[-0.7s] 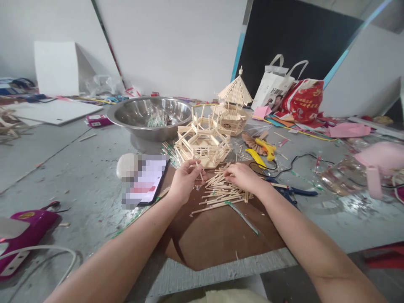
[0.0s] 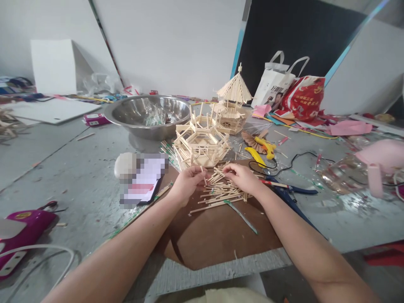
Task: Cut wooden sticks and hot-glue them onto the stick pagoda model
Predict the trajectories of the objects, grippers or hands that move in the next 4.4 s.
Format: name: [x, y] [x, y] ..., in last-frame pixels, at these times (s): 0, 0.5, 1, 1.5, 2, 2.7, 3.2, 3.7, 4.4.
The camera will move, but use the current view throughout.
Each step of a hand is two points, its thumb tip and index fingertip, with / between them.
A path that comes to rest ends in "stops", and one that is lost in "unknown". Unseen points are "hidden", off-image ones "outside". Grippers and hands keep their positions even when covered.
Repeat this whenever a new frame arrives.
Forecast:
small bunch of short wooden sticks: [204, 176] [205, 178] [212, 182] [214, 183] [215, 183] [206, 176] [201, 176] stops
left hand: [210, 173]/[206, 174] [210, 175]/[207, 176] [217, 179]/[216, 177] [220, 179]/[222, 176] [220, 180]/[222, 176] [211, 173]/[207, 173] [207, 172]/[203, 174] [214, 191]/[215, 193] [213, 189]/[217, 190]
right hand: [226, 175]/[224, 175] [227, 190]/[227, 192] [220, 177]/[220, 178] [216, 181]/[216, 182] [215, 182]/[215, 183] [231, 178]/[229, 178] [228, 188]/[222, 187] [236, 179]/[230, 179] [253, 174]/[251, 173]

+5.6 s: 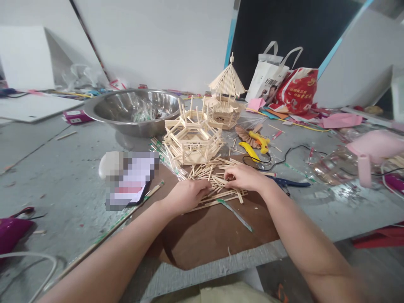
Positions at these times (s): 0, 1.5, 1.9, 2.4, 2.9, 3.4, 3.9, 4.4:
small bunch of short wooden sticks: [193, 174] [193, 172] [193, 172] [206, 182] [208, 185] [209, 186] [207, 184] hidden
left hand: [208, 191]/[212, 191] [202, 182]/[202, 183] [200, 180]/[199, 180] [212, 178]/[210, 180] [214, 180]/[210, 184] [214, 182]/[210, 186] [210, 186]/[209, 191] [210, 188]/[206, 195]
right hand: [226, 183]/[226, 180] [246, 179]/[246, 181] [238, 174]/[240, 177] [218, 174]/[218, 177] [211, 179]/[212, 181] [214, 177]/[215, 178] [231, 170]/[231, 171] [228, 179]/[226, 182]

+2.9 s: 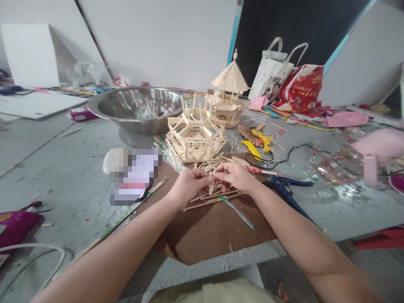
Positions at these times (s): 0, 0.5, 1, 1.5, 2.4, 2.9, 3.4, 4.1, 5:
left hand: [216, 178]/[213, 182] [217, 179]/[212, 183] [213, 183]/[211, 188] [212, 186]/[208, 192] [210, 188]/[206, 193] [207, 179]/[204, 183] [205, 178]/[204, 183] [209, 176]/[206, 179] [218, 182]/[215, 186]
right hand: [214, 176]/[214, 178] [216, 174]/[217, 175] [233, 168]/[233, 169] [230, 177]/[228, 180] [239, 169]/[232, 172] [242, 167]/[233, 171] [248, 157]/[243, 158] [228, 162]/[225, 162] [213, 175]/[206, 171]

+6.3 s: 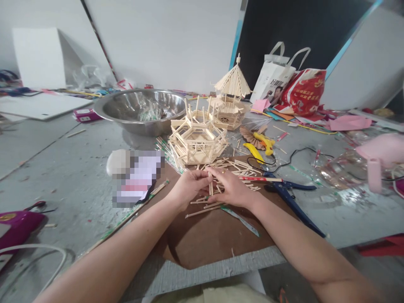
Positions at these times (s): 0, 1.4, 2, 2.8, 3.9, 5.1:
small bunch of short wooden sticks: [210, 183] [196, 178] [195, 180] [196, 179] [207, 185] [208, 183]
left hand: [216, 179]/[213, 181] [199, 178]/[198, 182] [201, 181]/[199, 185] [205, 176]/[201, 179] [213, 178]/[210, 180] [214, 179]/[213, 182]
right hand: [208, 204]/[204, 169] [226, 171]/[223, 173] [221, 170]/[222, 172] [216, 175]/[216, 178] [209, 197]/[203, 173] [208, 200]/[206, 172]

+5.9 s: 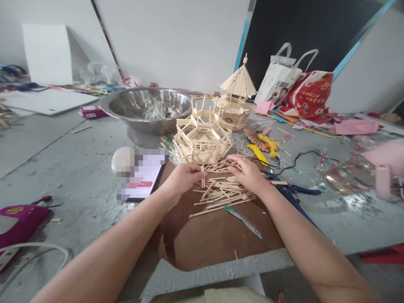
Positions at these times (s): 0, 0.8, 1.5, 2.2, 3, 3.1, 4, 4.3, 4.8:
small bunch of short wooden sticks: [203, 177] [198, 177] [199, 175] [200, 176] [197, 171] [198, 171] [191, 170] [185, 166] [181, 161]
left hand: [211, 174]/[207, 179] [205, 174]/[201, 179] [203, 175]/[200, 181] [203, 175]/[202, 181] [202, 169]/[200, 173] [202, 167]/[200, 172] [198, 164]/[194, 167] [194, 160]/[189, 164] [189, 155]/[185, 160]
right hand: [228, 170]/[225, 159] [224, 177]/[222, 174] [234, 167]/[232, 171] [228, 161]/[228, 161] [249, 162]/[249, 166] [249, 163]/[248, 166] unknown

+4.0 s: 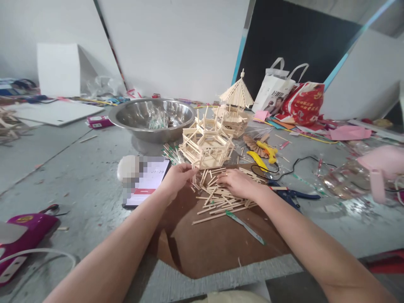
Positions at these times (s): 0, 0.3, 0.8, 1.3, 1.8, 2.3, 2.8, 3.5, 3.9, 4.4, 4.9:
small bunch of short wooden sticks: [194, 177] [189, 173] [185, 168] [199, 179] [203, 180] [208, 180] [214, 183] [215, 185] [214, 184] [209, 182] [208, 181]
left hand: [201, 170]/[197, 174] [198, 167]/[192, 171] [193, 162]/[189, 167] [206, 174]/[203, 178] [209, 176]/[206, 181] [212, 177]/[209, 181] [219, 181]/[217, 183] [221, 182]/[218, 184] [219, 181]/[215, 184] [215, 176]/[210, 180] [214, 177]/[209, 180]

